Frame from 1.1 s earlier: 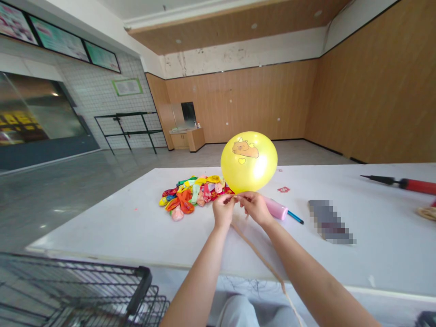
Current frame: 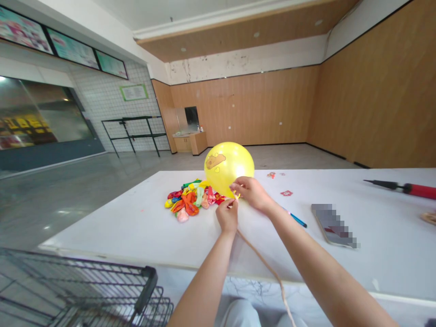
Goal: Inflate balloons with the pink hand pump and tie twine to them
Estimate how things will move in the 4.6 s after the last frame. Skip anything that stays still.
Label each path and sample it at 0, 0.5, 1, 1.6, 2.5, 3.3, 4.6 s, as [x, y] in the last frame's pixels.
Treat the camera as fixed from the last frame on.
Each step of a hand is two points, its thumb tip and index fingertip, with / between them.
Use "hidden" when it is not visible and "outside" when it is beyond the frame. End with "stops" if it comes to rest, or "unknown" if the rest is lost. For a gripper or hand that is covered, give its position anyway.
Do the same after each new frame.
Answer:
inflated yellow balloon: [229, 168] [235, 167] [226, 168] [241, 166] [246, 166] [233, 169] [236, 168]
length of beige twine: [266, 263] [261, 260] [258, 260] [257, 262] [257, 265] [259, 266] [254, 262]
right hand: [232, 186]/[234, 192] [239, 202]/[240, 204] [234, 206]/[233, 203] [238, 202]/[236, 203] [244, 201]/[242, 203] [243, 201]/[245, 205] [238, 203]/[236, 202]

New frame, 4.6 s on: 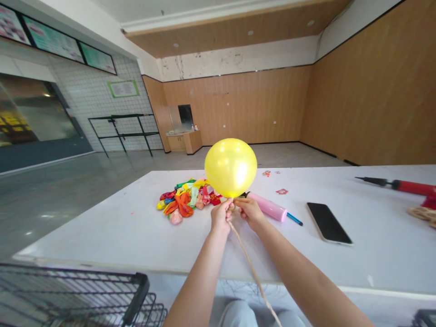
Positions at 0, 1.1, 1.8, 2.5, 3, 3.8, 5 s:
right hand: [233, 204]/[231, 203] [231, 203]/[233, 207] [237, 200]/[236, 204] [234, 200]/[237, 205] [225, 186]/[224, 191] [228, 208]/[226, 204] [234, 201]/[230, 203]

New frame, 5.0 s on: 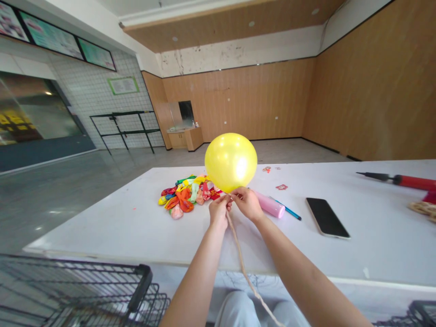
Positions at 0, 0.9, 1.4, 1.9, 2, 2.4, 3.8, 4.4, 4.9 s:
inflated yellow balloon: [231, 163] [266, 163] [290, 170] [267, 167] [265, 167] [256, 166] [251, 163] [261, 167] [260, 167]
length of beige twine: [241, 258] [251, 269] [265, 268] [271, 264] [271, 263] [267, 257] [268, 261] stops
left hand: [233, 194]/[231, 197] [265, 199]/[265, 202] [281, 207]/[281, 213] [273, 199]/[270, 202] [270, 196]/[267, 199] [255, 194]/[252, 196] [257, 198]/[254, 199] stops
right hand: [233, 196]/[230, 198] [272, 201]/[272, 207] unknown

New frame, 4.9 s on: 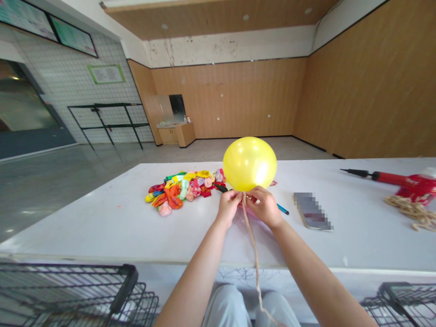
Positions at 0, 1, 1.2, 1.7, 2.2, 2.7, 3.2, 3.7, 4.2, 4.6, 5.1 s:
inflated yellow balloon: [250, 163] [243, 163] [244, 163] [243, 161] [241, 163] [242, 163] [243, 163] [245, 163] [252, 159] [245, 163] [250, 161]
length of beige twine: [257, 256] [257, 252] [256, 251] [260, 251] [261, 252] [262, 252] stops
right hand: [246, 198]/[244, 199] [249, 190]/[247, 195] [250, 189]/[250, 192] [250, 189]/[251, 192] [252, 190]/[253, 193] [250, 193]/[249, 192] [247, 194]/[250, 195] [251, 191]/[255, 194] [256, 197]/[255, 193] [253, 197]/[255, 192] [253, 194]/[249, 194]

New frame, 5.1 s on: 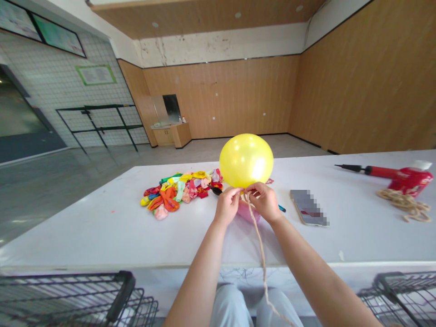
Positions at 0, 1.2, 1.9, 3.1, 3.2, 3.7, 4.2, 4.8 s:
inflated yellow balloon: [246, 161] [237, 162] [229, 163] [232, 163] [233, 163] [236, 162] [234, 163] [231, 163]
left hand: [240, 192]/[246, 191] [241, 192]/[243, 191] [234, 189]/[233, 189] [237, 193]/[241, 192] [236, 193]/[239, 191] [233, 193]/[235, 194] [230, 191]/[232, 192] [231, 192]/[233, 190]

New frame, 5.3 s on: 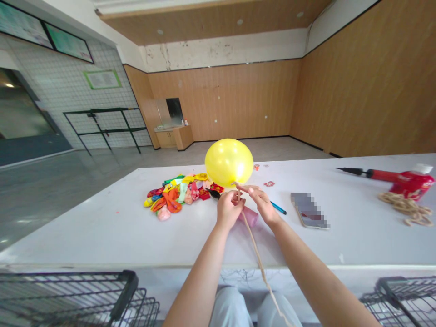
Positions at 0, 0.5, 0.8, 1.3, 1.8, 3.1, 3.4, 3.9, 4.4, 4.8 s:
inflated yellow balloon: [229, 163] [230, 163] [231, 162] [238, 161] [240, 162] [249, 164] [248, 166] [247, 165] [241, 147] [241, 147]
length of beige twine: [259, 259] [242, 260] [241, 259] [241, 258] [239, 251] [239, 255] [241, 261] [240, 259] [236, 251] [238, 257]
blue craft knife: [276, 206] [276, 206] [266, 199] [250, 189] [236, 190] [250, 186] [264, 226] [266, 233] stops
left hand: [245, 198]/[242, 196] [233, 190]/[233, 192] [230, 190]/[230, 193] [228, 189]/[226, 189] [227, 188]/[221, 188] [230, 188]/[229, 190] stops
right hand: [249, 190]/[238, 188] [268, 179]/[261, 179] [269, 200]/[269, 197] [259, 194]/[255, 195] [239, 191]/[240, 193] [253, 190]/[249, 190] [270, 227]/[264, 226] [258, 212]/[252, 211] [245, 181]/[242, 175] [245, 187]/[242, 184]

